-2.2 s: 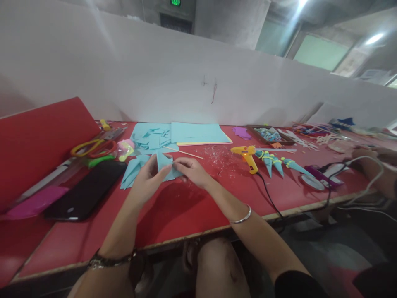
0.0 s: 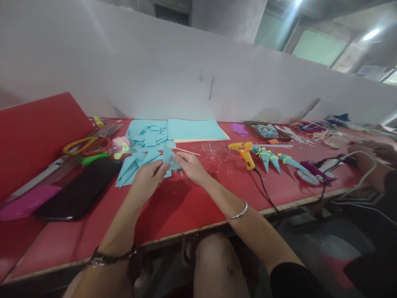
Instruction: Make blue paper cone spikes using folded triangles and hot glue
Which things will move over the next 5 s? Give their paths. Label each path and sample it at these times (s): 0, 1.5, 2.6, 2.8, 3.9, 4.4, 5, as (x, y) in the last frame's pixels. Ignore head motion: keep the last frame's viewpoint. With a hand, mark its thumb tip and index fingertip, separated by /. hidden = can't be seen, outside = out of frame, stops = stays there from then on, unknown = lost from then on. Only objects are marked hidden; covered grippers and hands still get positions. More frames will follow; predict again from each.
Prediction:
left hand: (169, 164)/(161, 177) (161, 158)/(155, 172) (173, 166)/(166, 180) (171, 166)/(166, 180) (163, 162)/(162, 176) (168, 163)/(165, 176) (165, 159)/(166, 175)
right hand: (171, 155)/(171, 164) (169, 164)/(164, 159) (170, 162)/(172, 162) (170, 162)/(172, 159) (171, 160)/(176, 167) (171, 163)/(176, 166) (173, 164)/(167, 163)

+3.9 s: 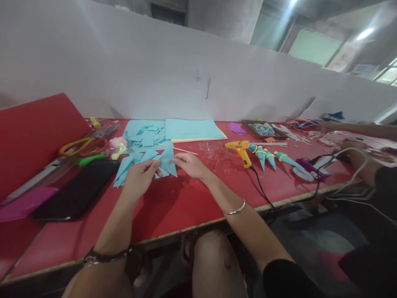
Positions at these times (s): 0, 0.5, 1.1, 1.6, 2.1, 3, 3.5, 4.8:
small blue paper cone: (168, 161) (167, 161) (167, 162) (168, 156) (167, 158) (167, 158) (168, 158) (177, 167)
left hand: (161, 161)/(159, 175) (165, 163)/(162, 175) (162, 159)/(163, 175) (167, 164)/(170, 176) (173, 168)/(169, 181) (173, 167)/(167, 178) (171, 167)/(171, 177) (179, 172)/(168, 185)
right hand: (168, 160)/(174, 166) (168, 162)/(173, 165) (170, 164)/(164, 163) (169, 160)/(175, 163) (165, 164)/(177, 164) (165, 163)/(175, 161) (164, 163)/(168, 163) (171, 153)/(175, 165)

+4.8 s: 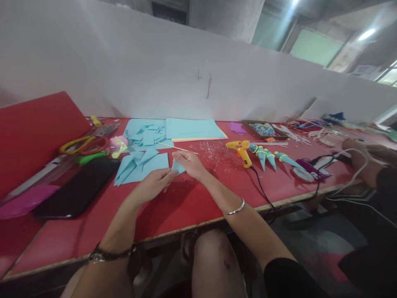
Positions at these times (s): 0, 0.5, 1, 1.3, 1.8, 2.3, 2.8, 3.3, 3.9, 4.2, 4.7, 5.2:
small blue paper cone: (177, 166) (171, 155) (169, 152) (171, 151) (188, 144) (185, 154) stops
blue paper sheet: (155, 164) (155, 164) (155, 164) (155, 164) (155, 164) (158, 161) (159, 163) (165, 170) (174, 189) (194, 199) (190, 197) (188, 196)
left hand: (179, 171)/(168, 184) (167, 162)/(160, 179) (166, 160)/(166, 173) (168, 161)/(167, 177) (165, 175)/(165, 167) (157, 169)/(160, 165) (164, 173)/(167, 163) (159, 174)/(169, 169) (164, 175)/(175, 171) (183, 193)/(186, 178) (188, 202)/(189, 180) (189, 201)/(188, 179)
right hand: (171, 152)/(176, 164) (166, 156)/(172, 170) (169, 153)/(172, 166) (171, 152)/(178, 165) (190, 147)/(186, 155) (187, 153)/(190, 161) (176, 157)/(171, 160) (184, 184)/(178, 167) (203, 188)/(190, 193) (218, 199)/(206, 206) (210, 197)/(210, 201) (205, 190)/(206, 194)

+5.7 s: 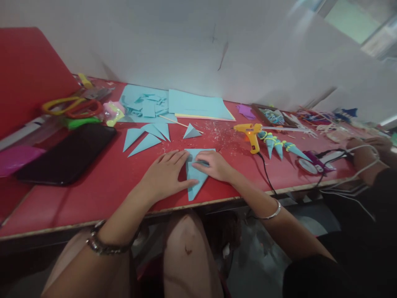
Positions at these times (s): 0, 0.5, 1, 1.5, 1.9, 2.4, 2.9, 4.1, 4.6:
left hand: (197, 180)/(188, 154) (196, 181)/(189, 154) (195, 183)/(189, 156) (196, 188)/(186, 158) (196, 187)/(186, 158) (195, 188)/(185, 160) (194, 187)/(186, 161) (192, 190)/(193, 168) (191, 196)/(199, 182)
right hand: (191, 166)/(197, 168) (188, 164)/(194, 166) (189, 161)/(194, 166) (189, 159)/(195, 164) stops

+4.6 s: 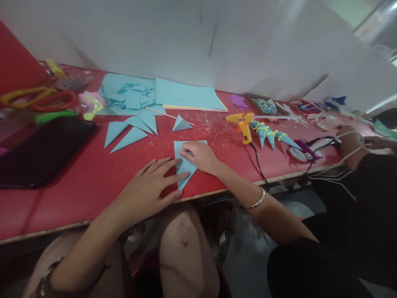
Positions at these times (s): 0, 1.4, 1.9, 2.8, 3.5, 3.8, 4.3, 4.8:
blue paper sheet: (186, 166) (186, 166) (187, 167) (186, 162) (188, 158) (189, 161) (180, 158) (194, 166)
left hand: (180, 191)/(189, 176) (183, 183)/(179, 194) (181, 183)/(182, 163) (179, 188)/(182, 161) (178, 189)/(181, 162) (176, 190)/(179, 157) (170, 170)/(176, 161) (162, 161)/(167, 160)
right hand: (179, 152)/(185, 158) (179, 151)/(185, 157) (179, 152)/(185, 157) (185, 181)/(184, 153) (219, 145)/(207, 133) (206, 164)/(199, 151) (197, 167)/(187, 151) (197, 170)/(184, 153)

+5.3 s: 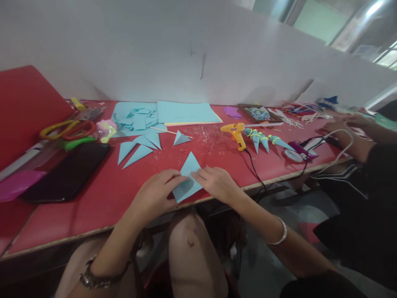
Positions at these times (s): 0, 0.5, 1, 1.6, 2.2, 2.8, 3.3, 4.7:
left hand: (176, 192)/(186, 180) (169, 188)/(181, 186) (176, 189)/(175, 191) (170, 192)/(179, 190) (176, 185)/(166, 192) (169, 187)/(160, 193) (164, 191)/(183, 190) (150, 201)/(164, 194)
right hand: (199, 180)/(191, 177) (193, 189)/(189, 187) (190, 187)/(191, 187) (193, 190)/(189, 189) (188, 182)/(194, 179) (189, 181)/(199, 182) (188, 181)/(197, 182) (211, 188)/(196, 185)

